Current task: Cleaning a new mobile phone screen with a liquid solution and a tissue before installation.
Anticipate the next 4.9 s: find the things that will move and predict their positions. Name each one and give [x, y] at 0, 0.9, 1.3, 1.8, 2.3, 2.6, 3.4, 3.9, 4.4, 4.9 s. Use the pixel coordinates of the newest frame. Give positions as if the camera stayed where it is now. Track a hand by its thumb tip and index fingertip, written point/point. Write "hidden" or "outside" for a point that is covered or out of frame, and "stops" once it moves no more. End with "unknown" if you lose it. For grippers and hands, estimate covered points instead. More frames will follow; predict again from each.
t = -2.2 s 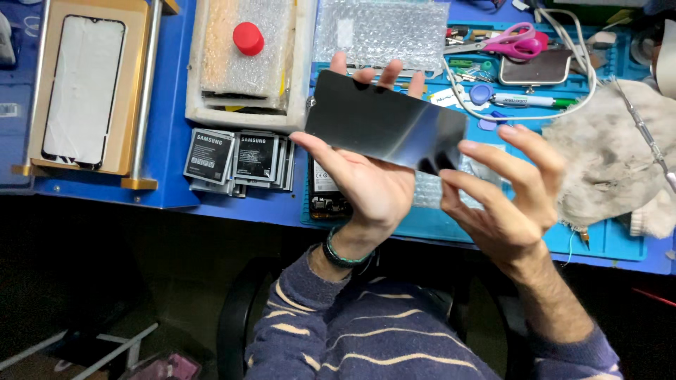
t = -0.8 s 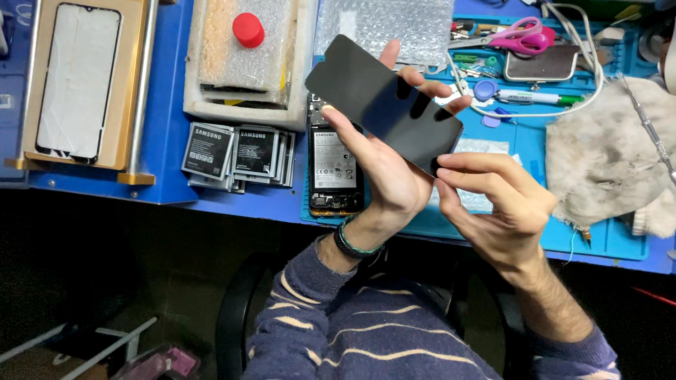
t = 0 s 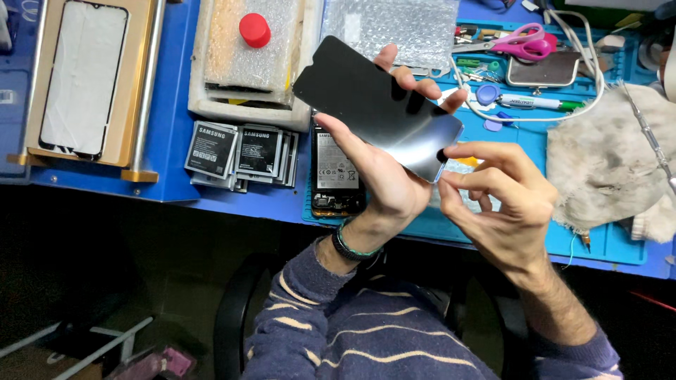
left hand: [313, 118]/[386, 49] [316, 127]/[390, 55] [318, 131]/[389, 56] [316, 129]/[386, 55] [325, 125]/[391, 55] [329, 122]/[395, 57] [337, 122]/[390, 68] [340, 122]/[382, 74] [343, 124]/[375, 82] [335, 124]/[389, 73]
right hand: [443, 183]/[451, 188] [436, 184]/[442, 192] [430, 182]/[435, 188] [429, 178]/[434, 183] [429, 176]/[435, 180] [433, 173]/[436, 177] [430, 170]/[435, 171] [432, 168]/[434, 167] stops

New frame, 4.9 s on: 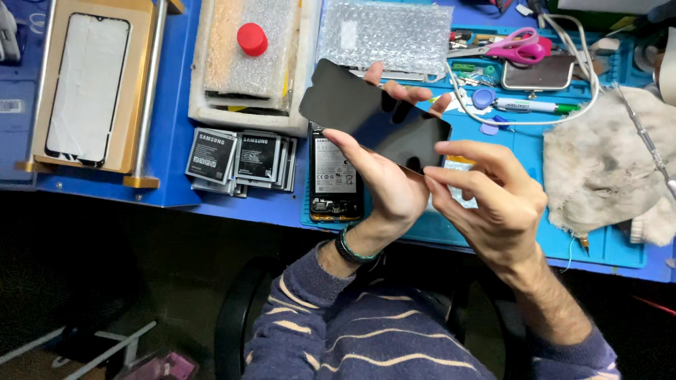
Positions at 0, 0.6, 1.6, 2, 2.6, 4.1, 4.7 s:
left hand: [333, 129]/[386, 79] [329, 123]/[380, 69] [334, 131]/[389, 73] [337, 128]/[392, 81] [329, 134]/[378, 75] [337, 124]/[383, 63] [339, 124]/[384, 63]
right hand: [430, 170]/[430, 169] [458, 169]/[458, 170] [431, 172]/[432, 172] [431, 173]/[433, 172] [462, 170]/[456, 176] [449, 176]/[444, 166] [447, 171]/[446, 179]

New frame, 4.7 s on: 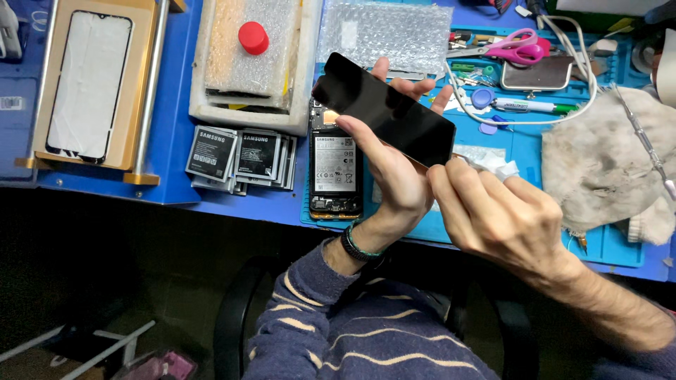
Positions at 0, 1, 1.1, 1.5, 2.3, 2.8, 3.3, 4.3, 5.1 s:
black phone screen panel: [383, 111] [446, 118] [456, 126] [517, 118] [472, 131] [416, 154] [411, 150] [416, 161] [430, 169]
left hand: [339, 124]/[384, 63] [417, 86]/[516, 91] [416, 91]/[494, 81] [448, 178]/[457, 160] [432, 140]/[433, 105] [403, 113]/[411, 124] [414, 125]/[407, 132] [403, 124]/[396, 140] [450, 146]/[431, 160]
right hand: [447, 170]/[446, 178] [481, 148]/[474, 149] [491, 146]/[487, 163] [516, 150]/[522, 154] [460, 204]/[488, 192] [479, 202]/[470, 189] [465, 189]/[466, 196] [459, 197]/[465, 208] [465, 131]/[469, 142]

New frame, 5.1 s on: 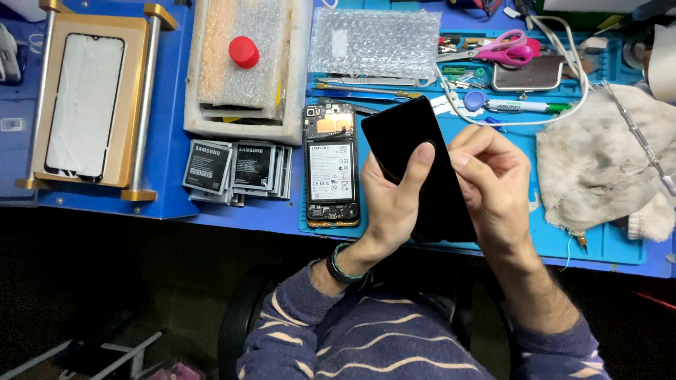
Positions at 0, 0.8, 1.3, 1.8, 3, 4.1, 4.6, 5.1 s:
black phone screen panel: [420, 172] [421, 187] [433, 200] [435, 201] [431, 206] [435, 199] [437, 202] [429, 205]
left hand: [437, 150]/[419, 164] [427, 139]/[421, 152] [436, 140]/[421, 164] [425, 128]/[411, 157] [449, 145]/[427, 167] [444, 144]/[426, 163] stops
right hand: [454, 133]/[459, 144] [453, 143]/[458, 156] [460, 141]/[465, 156] [450, 150]/[457, 162] [464, 129]/[469, 146] [461, 140]/[470, 150] [460, 136]/[469, 146] [458, 130]/[466, 141]

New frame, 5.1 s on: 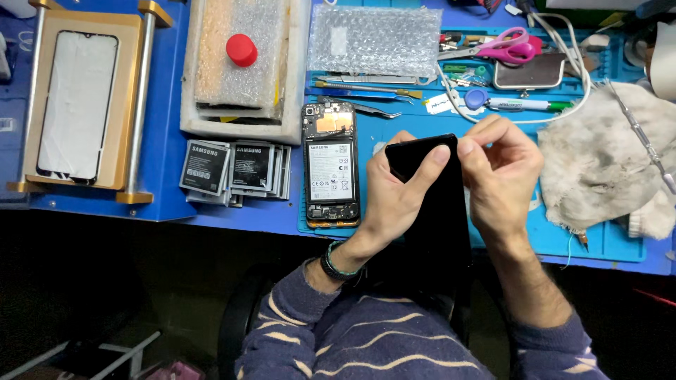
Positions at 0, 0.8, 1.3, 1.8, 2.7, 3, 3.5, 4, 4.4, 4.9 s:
black phone screen panel: [431, 209] [432, 207] [424, 200] [427, 201] [425, 204] [427, 201] [427, 206] [428, 204] [430, 201] [428, 186]
left hand: [442, 150]/[425, 169] [445, 152]/[428, 170] [438, 150]/[419, 166] [448, 155]/[426, 170] [441, 150]/[421, 164] [446, 152]/[424, 166] [442, 148]/[421, 164] [441, 146]/[423, 161] [429, 135]/[420, 147] [393, 136]/[427, 122]
right hand: [459, 134]/[467, 145] [464, 140]/[469, 151] [487, 137]/[477, 138] [467, 134]/[470, 146] [458, 155]/[458, 155] [470, 148]/[468, 160] [470, 142]/[469, 151] [472, 124]/[471, 135] [454, 157]/[463, 169] [461, 162]/[461, 169]

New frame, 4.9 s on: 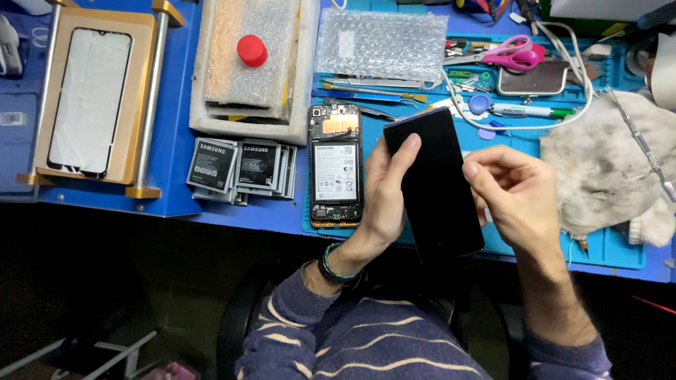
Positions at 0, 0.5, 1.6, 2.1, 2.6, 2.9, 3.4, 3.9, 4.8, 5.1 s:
black phone screen panel: [434, 185] [430, 185] [438, 206] [435, 207] [437, 207] [436, 207] [436, 206] [381, 177] [419, 200] [421, 187]
crumpled white tissue: hidden hidden hidden hidden hidden hidden hidden [498, 175] [506, 148] [486, 151]
left hand: [400, 134]/[434, 122] [369, 138]/[451, 134] [396, 144]/[452, 129] [398, 142]/[451, 130] [399, 141]/[452, 130] [398, 140]/[453, 128] [393, 141]/[448, 128] [327, 117]/[396, 93] [416, 146]/[478, 140] [423, 142]/[482, 157]
right hand: [467, 162]/[466, 169] [483, 148]/[492, 117] [456, 128]/[461, 138] [459, 128]/[459, 137] [464, 131]/[462, 137] [466, 130]/[463, 137] [466, 127]/[460, 131] [491, 190]/[506, 157] [501, 147]/[515, 133] [487, 159]/[505, 139]

